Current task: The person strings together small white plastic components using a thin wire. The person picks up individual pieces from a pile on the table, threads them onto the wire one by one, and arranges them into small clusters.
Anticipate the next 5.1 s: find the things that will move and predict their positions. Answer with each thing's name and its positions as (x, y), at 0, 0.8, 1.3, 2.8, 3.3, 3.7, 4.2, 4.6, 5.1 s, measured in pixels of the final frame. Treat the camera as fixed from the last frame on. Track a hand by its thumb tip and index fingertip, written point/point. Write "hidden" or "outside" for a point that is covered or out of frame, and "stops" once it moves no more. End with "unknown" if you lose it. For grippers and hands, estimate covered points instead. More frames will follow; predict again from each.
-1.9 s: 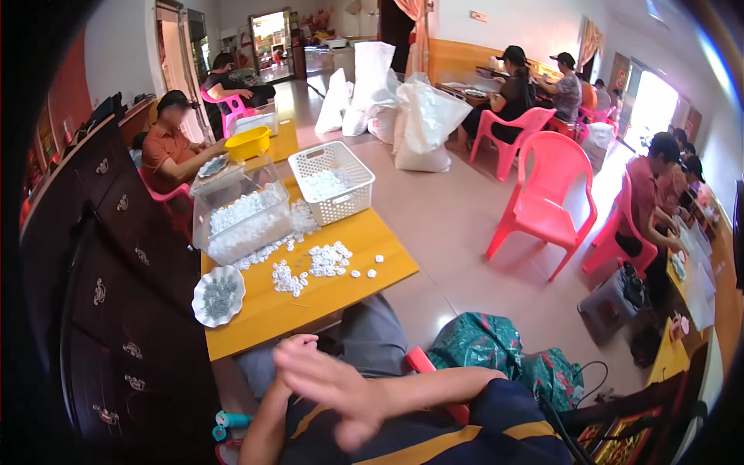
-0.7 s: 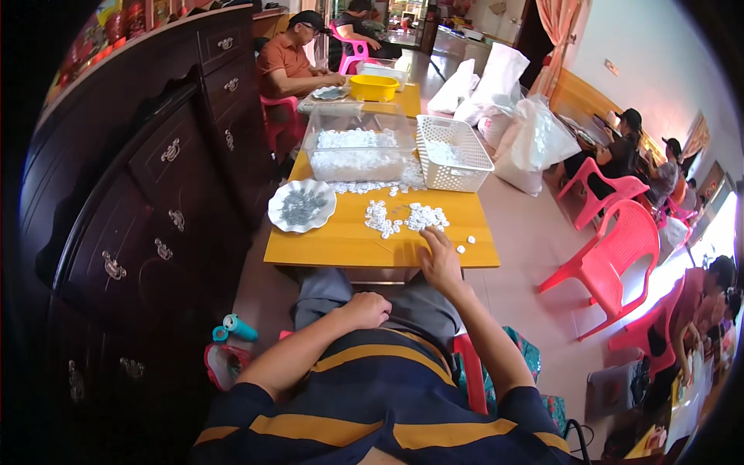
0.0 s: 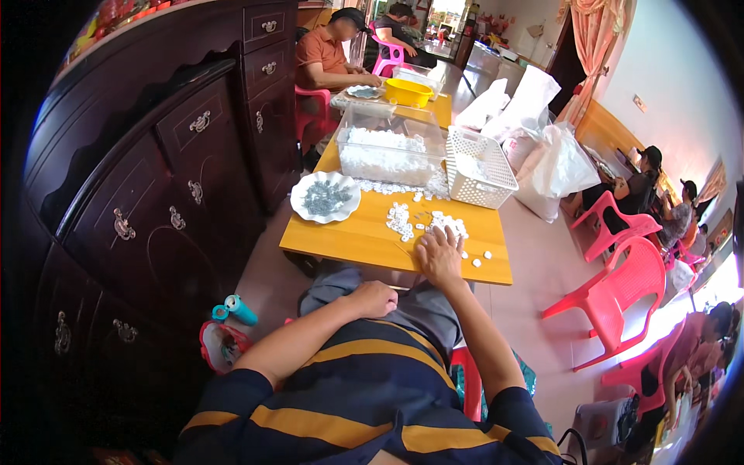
thin metal wire piece: hidden hidden hidden hidden hidden hidden (431, 200) (411, 262) (404, 262)
left hand: (394, 307)/(392, 306) (413, 305)/(414, 299) (409, 308)/(410, 304) (406, 302)/(406, 302) (408, 300)/(406, 302) (410, 299)/(408, 301) (416, 292)/(417, 290) (404, 263)/(407, 259) (402, 263)/(401, 265)
right hand: (419, 250)/(425, 235) (417, 234)/(421, 226) (425, 226)/(427, 221) (418, 216)/(420, 213) (411, 226)/(415, 223) (412, 224)/(418, 223) (427, 216)/(430, 214) (410, 266)/(415, 261) (424, 253)/(426, 251)

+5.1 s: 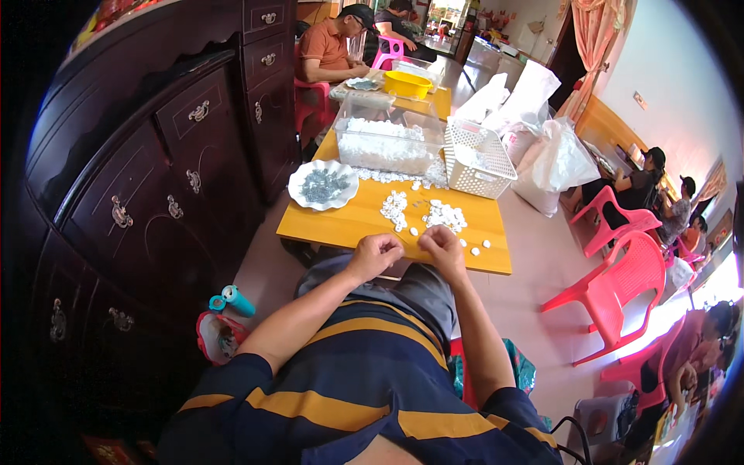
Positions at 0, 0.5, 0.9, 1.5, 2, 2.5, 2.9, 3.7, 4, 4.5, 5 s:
small white plastic disc: hidden hidden hidden hidden hidden (441, 229) (416, 251) (409, 256) (409, 255) (430, 248) (431, 246)
left hand: (399, 251)/(398, 252) (390, 243)/(388, 244) (390, 243)/(389, 244) (390, 243)/(388, 243) (390, 243)/(388, 243) (395, 243)/(395, 246) (404, 246)/(405, 250) (404, 251)/(403, 253) (404, 251)/(403, 252) (409, 234)/(413, 228) (417, 225)/(416, 224)
right hand: (422, 240)/(424, 238) (431, 237)/(430, 227) (429, 241)/(431, 240) (426, 239)/(428, 237) (427, 239)/(429, 237) (437, 231)/(436, 230) (418, 252)/(417, 247) (411, 256)/(411, 255) (411, 255)/(411, 255) (433, 246)/(434, 244) (435, 244)/(437, 243)

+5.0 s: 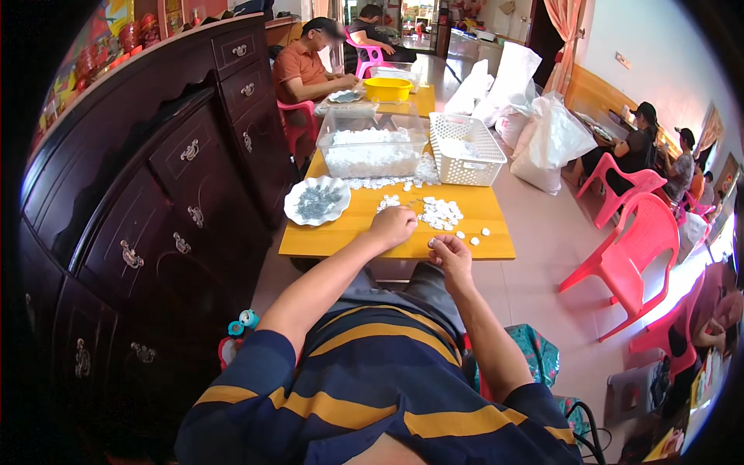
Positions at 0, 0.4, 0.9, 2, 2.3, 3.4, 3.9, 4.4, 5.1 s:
small white plastic disc: (431, 243) (422, 249) (413, 255) (410, 256) (410, 256) (408, 257) (406, 258) (407, 259) (462, 235)
left hand: (415, 225)/(415, 225) (403, 245)/(406, 242) (403, 252)/(408, 245) (408, 256)/(410, 249) (408, 258)/(411, 249) (410, 264)/(410, 250) (410, 265)/(409, 253) (410, 266)/(409, 257) (405, 210)/(412, 195)
right hand: (435, 241)/(436, 240) (425, 248)/(426, 246) (417, 253)/(417, 252) (417, 255)/(416, 255) (415, 256)/(414, 256) (411, 257)/(409, 261) (413, 255)/(409, 262) (414, 257)/(410, 265) (454, 244)/(457, 249)

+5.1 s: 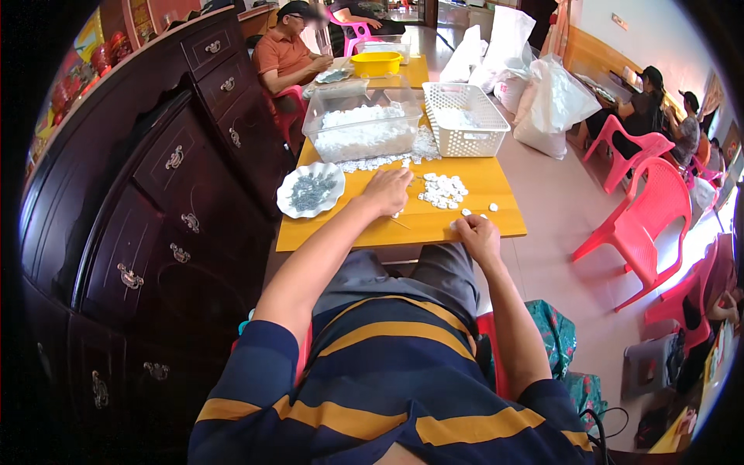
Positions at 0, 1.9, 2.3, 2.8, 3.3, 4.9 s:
left hand: (403, 190)/(410, 172) (407, 206)/(403, 208) (410, 242)/(406, 244) (412, 241)/(408, 240) (414, 243)/(410, 241) (399, 229)/(398, 232)
right hand: (459, 223)/(463, 226) (462, 220)/(472, 219) (473, 215)/(481, 207) (421, 237)/(414, 246) (423, 242)/(420, 244) (411, 193)/(413, 192)

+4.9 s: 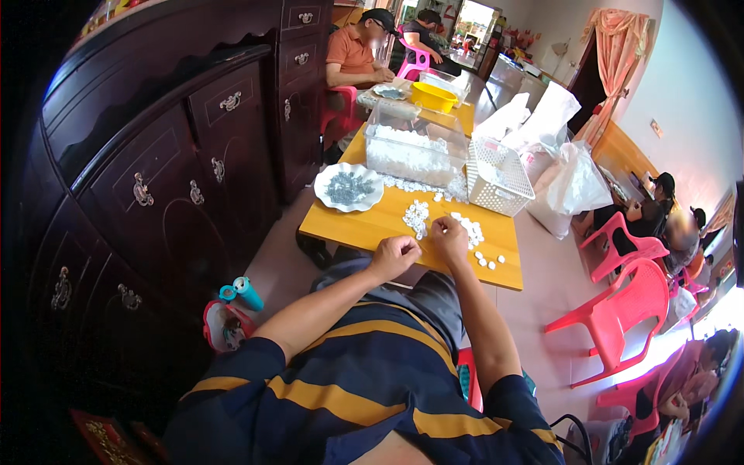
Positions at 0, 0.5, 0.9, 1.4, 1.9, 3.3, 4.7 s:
thin metal wire piece: hidden hidden hidden (409, 228) (407, 230) (424, 259) (421, 264)
left hand: (419, 251)/(416, 253) (405, 234)/(402, 240) (405, 235)/(401, 240) (406, 233)/(402, 240) (406, 233)/(401, 240) (423, 257)/(421, 261) (421, 258)/(418, 263)
right hand: (435, 224)/(436, 224) (426, 232)/(430, 233) (425, 227)/(427, 227) (414, 227)/(416, 226) (418, 222)/(423, 222) (426, 265)/(431, 259) (424, 268)/(430, 262)

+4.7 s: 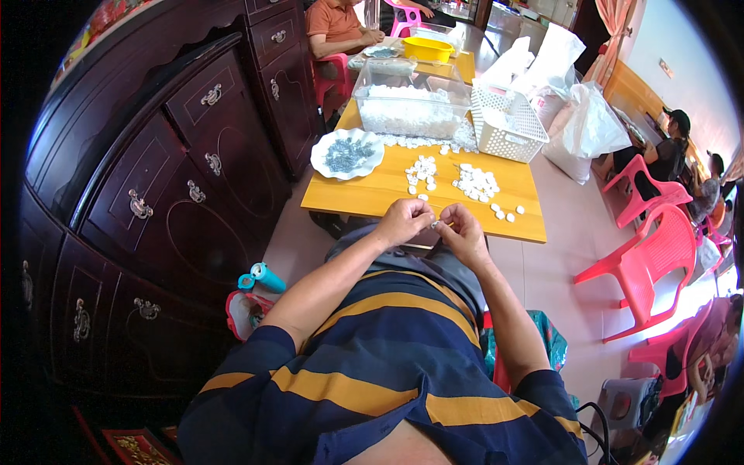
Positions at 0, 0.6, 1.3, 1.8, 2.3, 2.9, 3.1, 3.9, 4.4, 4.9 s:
left hand: (433, 216)/(431, 223) (433, 216)/(432, 222) (426, 213)/(427, 213) (424, 197)/(421, 191) (421, 194)/(415, 194) (421, 202)/(423, 198) (424, 206)/(427, 201) (423, 203)/(426, 199) (424, 199)/(424, 200) (428, 206)/(432, 200)

